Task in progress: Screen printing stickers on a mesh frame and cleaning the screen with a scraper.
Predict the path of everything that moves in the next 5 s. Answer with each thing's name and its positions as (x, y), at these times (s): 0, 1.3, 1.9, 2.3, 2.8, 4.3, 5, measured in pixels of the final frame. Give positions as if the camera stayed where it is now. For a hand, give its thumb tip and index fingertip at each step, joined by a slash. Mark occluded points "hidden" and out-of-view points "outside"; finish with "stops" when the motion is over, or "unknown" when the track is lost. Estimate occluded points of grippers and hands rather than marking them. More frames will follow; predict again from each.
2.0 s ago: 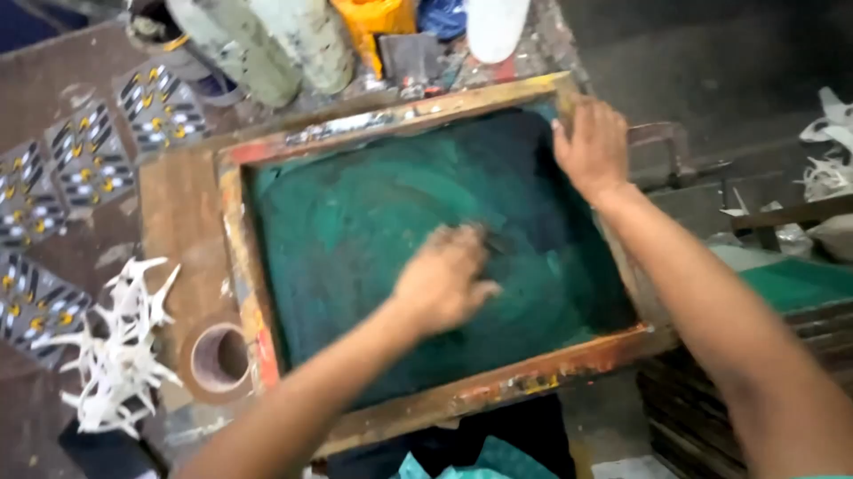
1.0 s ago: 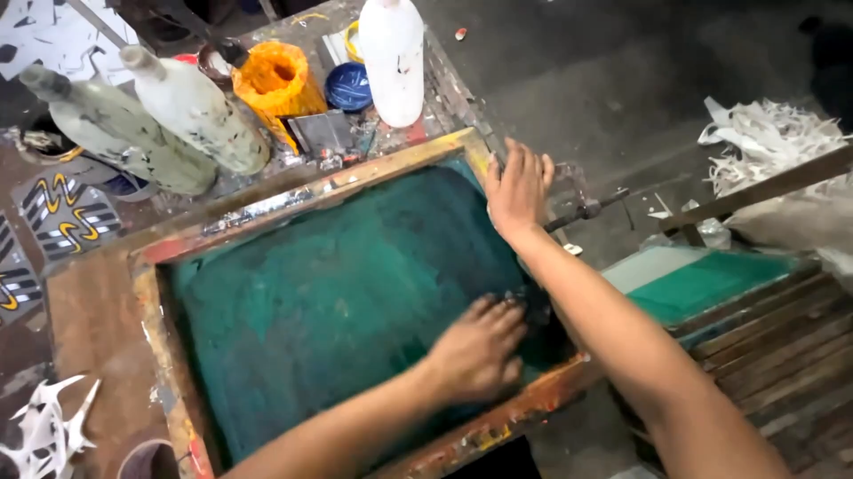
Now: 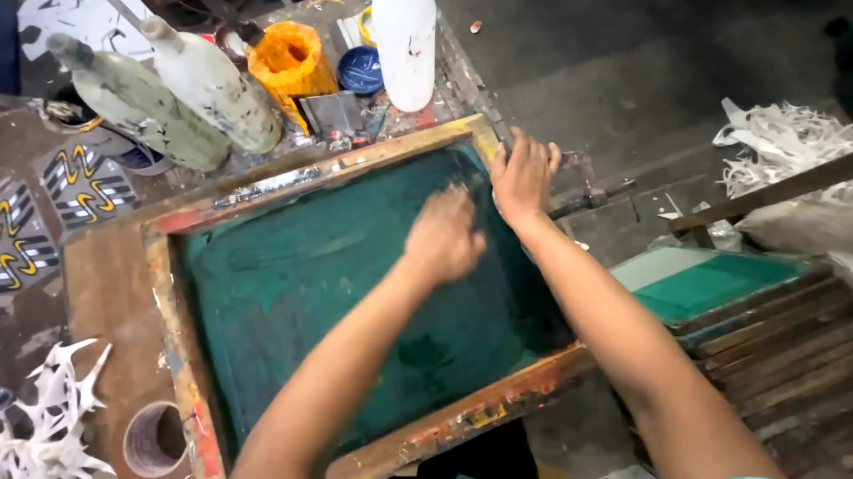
dark ink-stained rag: (460, 186) (398, 216) (433, 295) (425, 258) (276, 245) (426, 227) (349, 256)
left hand: (482, 243)/(470, 205) (422, 264)/(405, 231) (437, 339)/(429, 300) (438, 308)/(432, 283) (272, 269)/(278, 250) (465, 281)/(426, 235) (371, 292)/(338, 254)

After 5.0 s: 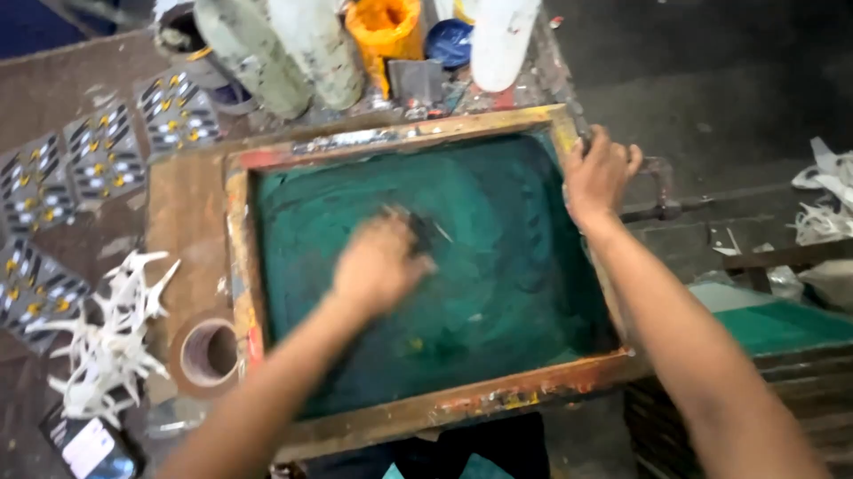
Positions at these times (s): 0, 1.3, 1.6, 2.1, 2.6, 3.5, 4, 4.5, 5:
dark ink-stained rag: (413, 226) hidden (439, 257) (461, 225) (470, 202) (304, 291) (304, 326) (304, 363) (357, 324)
left hand: (429, 265)/(403, 222) (414, 175)/(413, 172) (431, 272)/(427, 266) (468, 250)/(444, 223) (497, 240)/(469, 208) (287, 293)/(287, 297) (296, 332)/(294, 331) (294, 403)/(294, 396) (476, 354)/(478, 355)

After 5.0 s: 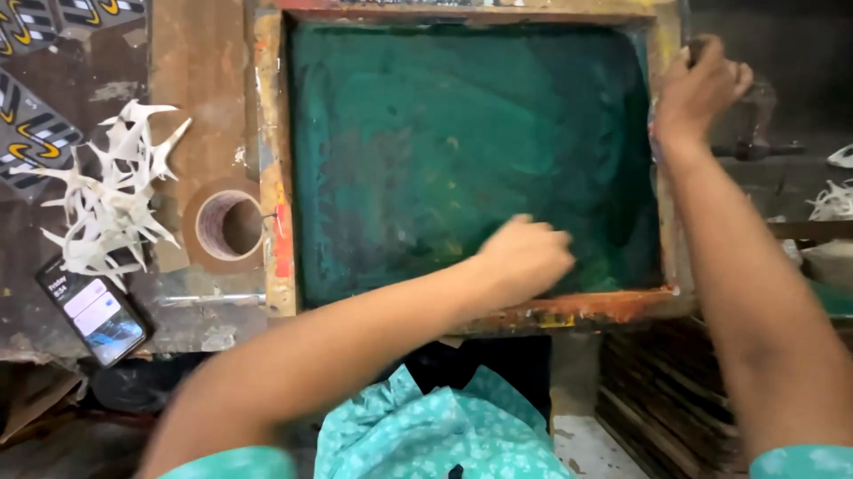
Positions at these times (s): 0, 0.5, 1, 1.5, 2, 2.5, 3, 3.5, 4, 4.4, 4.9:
dark ink-stained rag: (402, 222) (465, 190) (526, 158) (551, 164) (580, 262) (570, 273) (559, 285) (613, 202) (544, 64) (606, 55) (434, 58)
left hand: (529, 275)/(530, 276) (473, 256)/(474, 250) (513, 190)/(513, 186) (537, 190)/(531, 191) (565, 248)/(564, 243) (643, 165)/(650, 147) (539, 309)/(547, 301) (589, 218)/(593, 210) (535, 84)/(531, 82) (612, 114)/(609, 75) (444, 91)/(441, 84)
right hand: (686, 60)/(701, 43) (685, 62)/(698, 48) (685, 69)/(699, 55) (685, 71)/(704, 58) (685, 73)/(708, 61) (703, 74)/(725, 65) (696, 71)/(714, 61) (698, 71)/(715, 62) (701, 75)/(716, 64) (704, 73)/(718, 62) (696, 60)/(706, 52)

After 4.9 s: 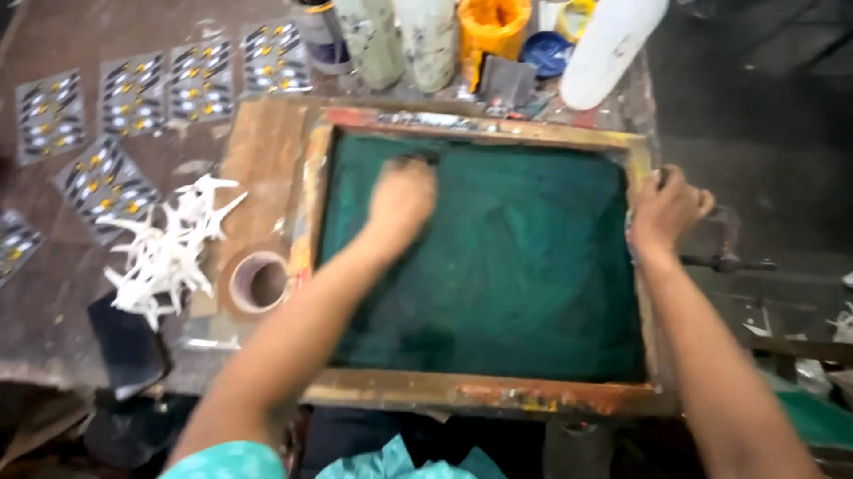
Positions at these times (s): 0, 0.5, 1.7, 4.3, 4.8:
dark ink-stained rag: (421, 162) hidden (346, 239) (334, 251) (333, 259)
left hand: (427, 188)/(426, 183) (346, 280)/(347, 278) (332, 248)/(329, 251) (315, 246)/(316, 248) (309, 279)/(312, 274)

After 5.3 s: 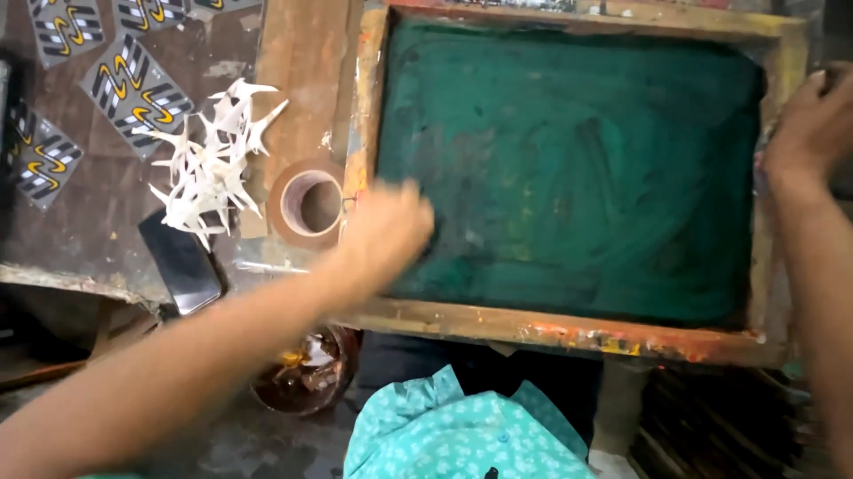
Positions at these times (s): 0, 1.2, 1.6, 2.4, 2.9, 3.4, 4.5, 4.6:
dark ink-stained rag: (429, 237) (695, 183) (701, 144) (559, 258) (617, 299) (460, 128) (560, 258) (516, 252)
left hand: (409, 224)/(405, 220) (668, 213)/(679, 195) (683, 178)/(686, 166) (539, 266)/(538, 264) (599, 307)/(601, 303) (443, 135)/(446, 132) (536, 275)/(540, 271) (492, 267)/(503, 261)
right hand: (817, 84)/(824, 79) (847, 93)/outside (846, 101)/outside (839, 94)/(852, 84) (845, 93)/outside (847, 94)/outside outside outside

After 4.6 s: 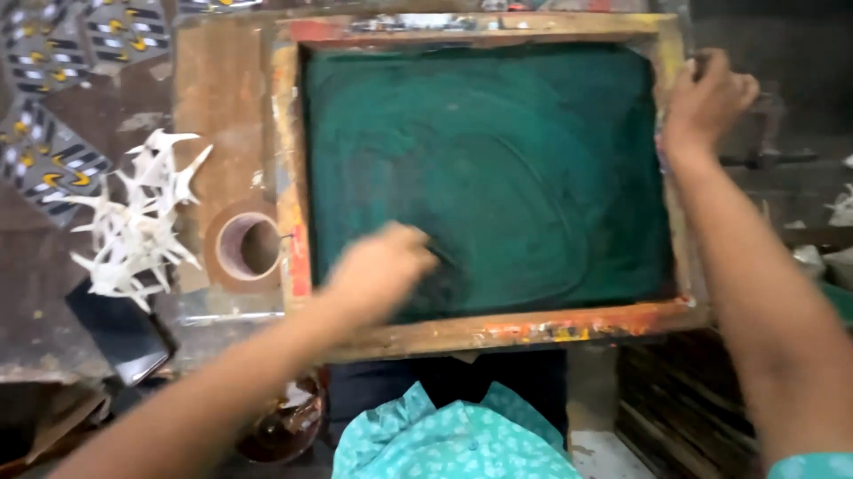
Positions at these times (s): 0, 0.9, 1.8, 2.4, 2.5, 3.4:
wooden screen printing frame with green mesh: (482, 176) (482, 176) hidden hidden hidden outside
dark ink-stained rag: (432, 255) (409, 209) (537, 123) (665, 38) (761, 85) outside
left hand: (411, 274)/(422, 266) (384, 215)/(389, 208) unknown
right hand: (700, 74)/(715, 64) (441, 347)/(423, 327) unknown

